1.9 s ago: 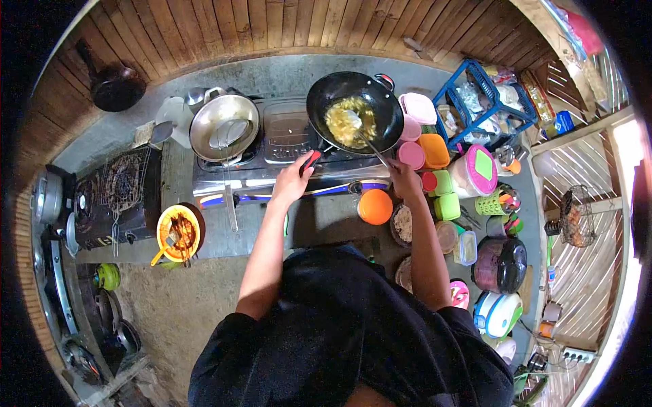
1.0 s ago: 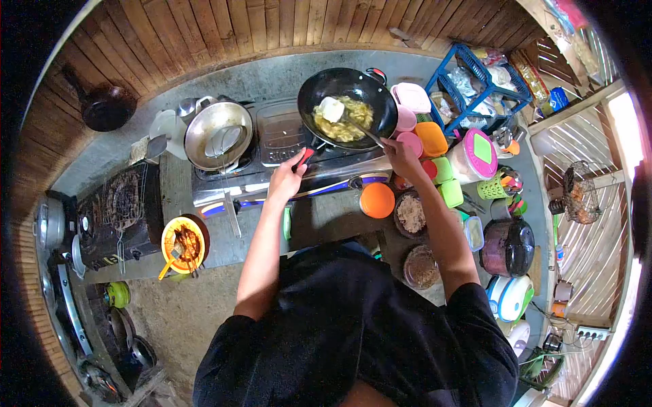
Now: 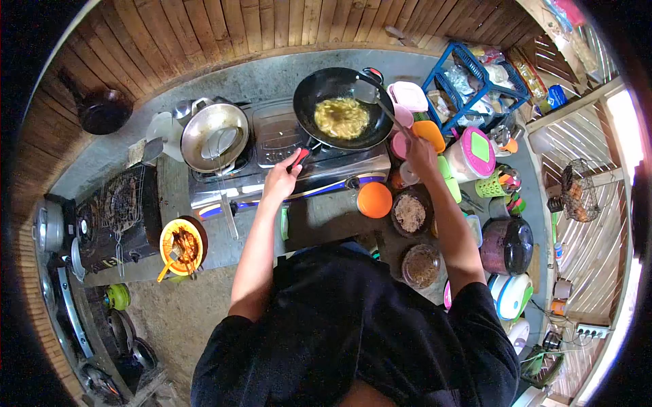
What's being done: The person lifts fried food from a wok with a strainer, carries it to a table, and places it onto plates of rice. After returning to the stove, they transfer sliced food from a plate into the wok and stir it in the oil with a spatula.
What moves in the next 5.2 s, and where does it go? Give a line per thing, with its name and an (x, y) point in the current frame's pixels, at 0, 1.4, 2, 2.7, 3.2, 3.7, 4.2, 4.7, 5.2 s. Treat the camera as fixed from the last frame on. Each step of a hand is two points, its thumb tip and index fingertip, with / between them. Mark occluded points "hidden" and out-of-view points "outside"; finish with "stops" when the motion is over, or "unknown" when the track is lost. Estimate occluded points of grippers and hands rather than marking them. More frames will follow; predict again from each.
metal spatula: (386, 110) (368, 117) (364, 122) (376, 137) (389, 116) (364, 117) (374, 120) (386, 107) (367, 127)
right hand: (407, 137)/(404, 127) (395, 139)/(391, 131) (387, 138)/(385, 135) (398, 150)/(394, 143) (405, 140)/(404, 130) (392, 141)/(388, 133) (392, 135)/(390, 128) (408, 133)/(404, 123) (396, 148)/(392, 142)

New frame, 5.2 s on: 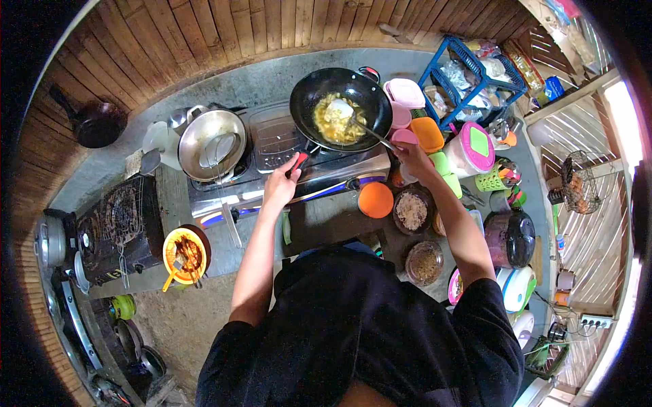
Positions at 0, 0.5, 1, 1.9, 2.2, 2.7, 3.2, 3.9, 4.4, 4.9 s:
metal spatula: (366, 128) (380, 118) (378, 109) (389, 112) (374, 135) (392, 120) (370, 126) (362, 123) (379, 122) (373, 110)
right hand: (396, 148)/(391, 143) (400, 136)/(397, 127) (398, 133)/(396, 123) (406, 137)/(404, 126) (396, 149)/(394, 142) (412, 146)/(409, 136) (398, 147)/(393, 141) (391, 145)/(388, 138) (398, 141)/(396, 132) (393, 134)/(392, 125)

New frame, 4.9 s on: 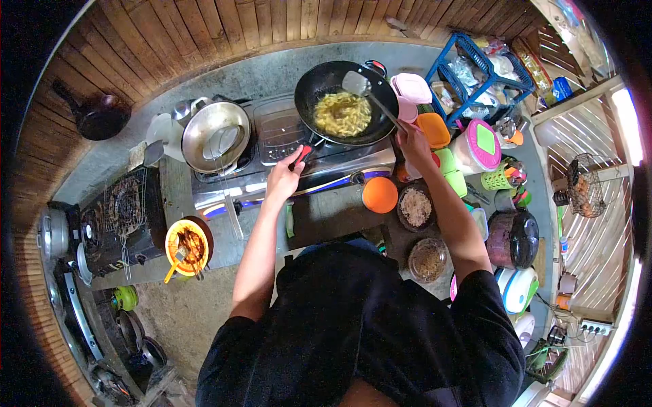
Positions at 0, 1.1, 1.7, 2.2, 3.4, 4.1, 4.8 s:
metal spatula: (379, 104) (386, 119) (393, 107) (370, 122) (395, 107) (395, 106) (383, 105)
right hand: (399, 129)/(398, 119) (405, 137)/(403, 130) (409, 131)/(407, 123) (399, 141)/(394, 133) (411, 131)/(409, 121) (412, 130)/(410, 120) (406, 131)/(402, 122)

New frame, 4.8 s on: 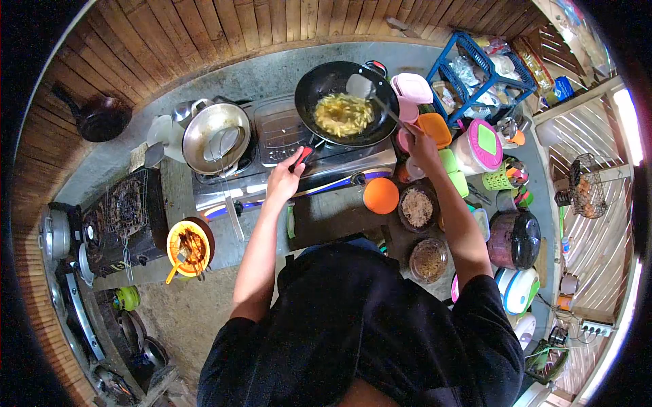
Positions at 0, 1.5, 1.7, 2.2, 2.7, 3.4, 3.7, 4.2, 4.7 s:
metal spatula: (383, 106) (374, 114) (394, 106) (369, 128) (389, 113) (396, 110) (378, 127) (396, 107) (370, 113)
right hand: (407, 132)/(403, 123) (402, 139)/(399, 129) (414, 133)/(411, 122) (400, 145)/(396, 139) (407, 133)/(406, 126) (413, 135)/(413, 126) (402, 145)/(400, 138) (412, 129)/(410, 121) (396, 134)/(392, 126)

